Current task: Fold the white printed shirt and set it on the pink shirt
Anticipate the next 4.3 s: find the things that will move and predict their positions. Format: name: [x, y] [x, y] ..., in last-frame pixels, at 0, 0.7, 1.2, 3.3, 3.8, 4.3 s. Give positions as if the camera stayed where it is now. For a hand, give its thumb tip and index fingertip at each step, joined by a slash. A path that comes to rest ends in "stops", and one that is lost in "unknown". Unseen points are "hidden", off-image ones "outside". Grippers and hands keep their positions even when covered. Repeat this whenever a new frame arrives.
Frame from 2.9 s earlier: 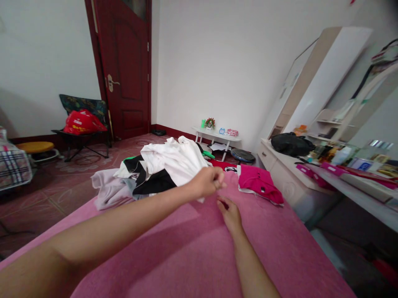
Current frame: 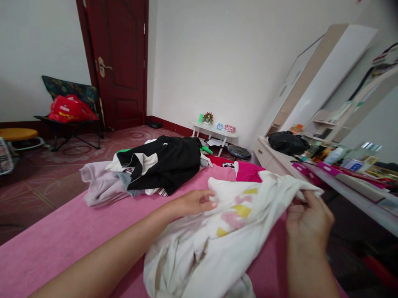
white printed shirt: [221, 232] [235, 244] [212, 218] [213, 205] [219, 267] [218, 206]
left hand: [216, 205]/[216, 197] [209, 221]/[207, 220] [207, 202]/[201, 204] [201, 215]/[208, 204] [187, 262]/[185, 244] [192, 175]/[196, 169]
right hand: [298, 187]/[303, 187] [325, 197]/[334, 196] [252, 200]/[254, 193] [232, 207]/[243, 191] [273, 243]/[270, 249] [247, 201]/[252, 193]

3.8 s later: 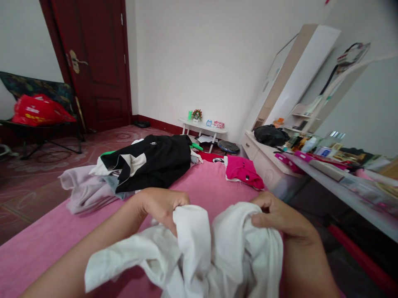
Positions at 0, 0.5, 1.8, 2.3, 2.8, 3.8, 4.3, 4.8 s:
white printed shirt: [208, 252] [209, 199] [211, 195] [222, 207] [204, 283] [206, 242] [205, 243] [203, 245]
left hand: [178, 252]/[177, 237] [182, 172]/[186, 166] [189, 251]/[198, 237] [184, 222]/[186, 224] outside [173, 199]/[184, 192] [174, 198]/[184, 193] [176, 196]/[183, 192]
right hand: [255, 225]/[253, 231] [236, 192]/[240, 184] [238, 227]/[234, 217] [274, 235]/[262, 224] outside/[286, 295] [249, 209]/[248, 204] [245, 201]/[247, 191] [241, 197]/[241, 195]

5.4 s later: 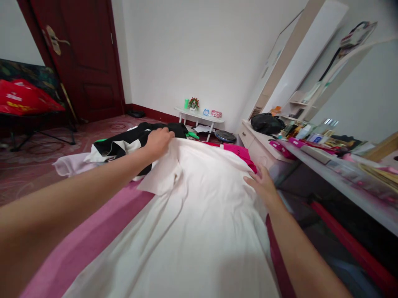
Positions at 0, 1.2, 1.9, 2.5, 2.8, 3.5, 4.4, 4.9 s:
white printed shirt: [199, 219] [198, 233] [199, 220] [191, 213] [191, 213] [191, 213] [191, 213] [207, 208]
black garment with white collar: [134, 141] [134, 141] [134, 141] [154, 141] [151, 143] [155, 142] [150, 146] [150, 146]
right hand: [245, 181]/[249, 171] [262, 213]/[265, 209] [245, 188]/[242, 182] [209, 188]/[207, 182] [209, 188]/[207, 183] [210, 189]/[207, 183] [214, 185]/[214, 178] [228, 172]/[230, 170]

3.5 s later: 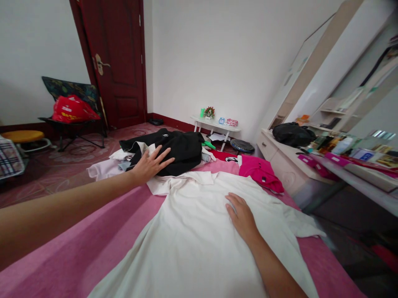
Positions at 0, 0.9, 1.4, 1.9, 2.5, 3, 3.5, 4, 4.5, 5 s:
white printed shirt: [208, 232] [208, 232] [225, 227] [223, 224] [215, 262] [217, 280] [214, 254] [207, 236] [209, 238] [218, 257]
left hand: [157, 166]/[175, 159] [209, 180]/[208, 169] [205, 169]/[205, 171] [210, 168]/[211, 161] [201, 212]/[205, 195] [174, 234]/[186, 214] [175, 235]/[185, 212] [162, 190]/[158, 186] [169, 192]/[168, 193] [198, 226]/[208, 199]
right hand: [229, 205]/[225, 198] [234, 201]/[233, 192] [249, 186]/[250, 184] unknown

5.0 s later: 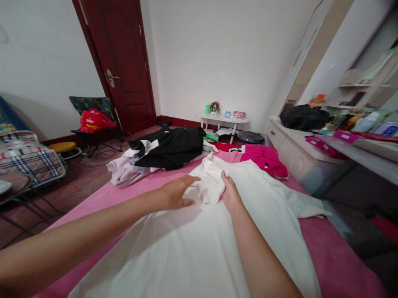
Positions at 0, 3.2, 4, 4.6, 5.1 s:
white printed shirt: [211, 228] [228, 205] [231, 210] [237, 224] [246, 227]
left hand: [193, 202]/[202, 180] [216, 188]/[218, 180] [216, 188]/[218, 180] [222, 201]/[224, 186] [223, 201]/[225, 187]
right hand: [222, 171]/[218, 171] [228, 168]/[235, 167] [244, 164]/[244, 161] [261, 187]/[256, 187] [302, 198]/[310, 204]

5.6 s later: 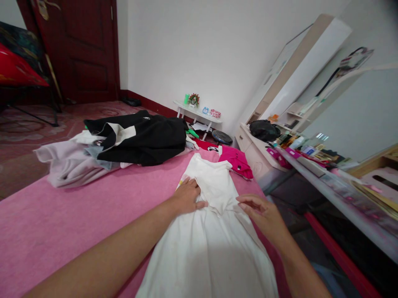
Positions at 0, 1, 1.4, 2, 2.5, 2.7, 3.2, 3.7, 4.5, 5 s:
white printed shirt: [211, 228] [205, 235] [202, 221] [209, 207] [205, 209] [202, 210] [196, 208] [203, 211] [200, 219] [195, 243]
left hand: [207, 206]/[205, 191] [217, 150]/[215, 152] [196, 160]/[196, 155] [213, 190]/[211, 190] [213, 189]/[211, 189] [205, 178]/[207, 178] [193, 164]/[188, 165] [214, 185]/[217, 170] [204, 194]/[197, 195] [194, 199]/[196, 194]

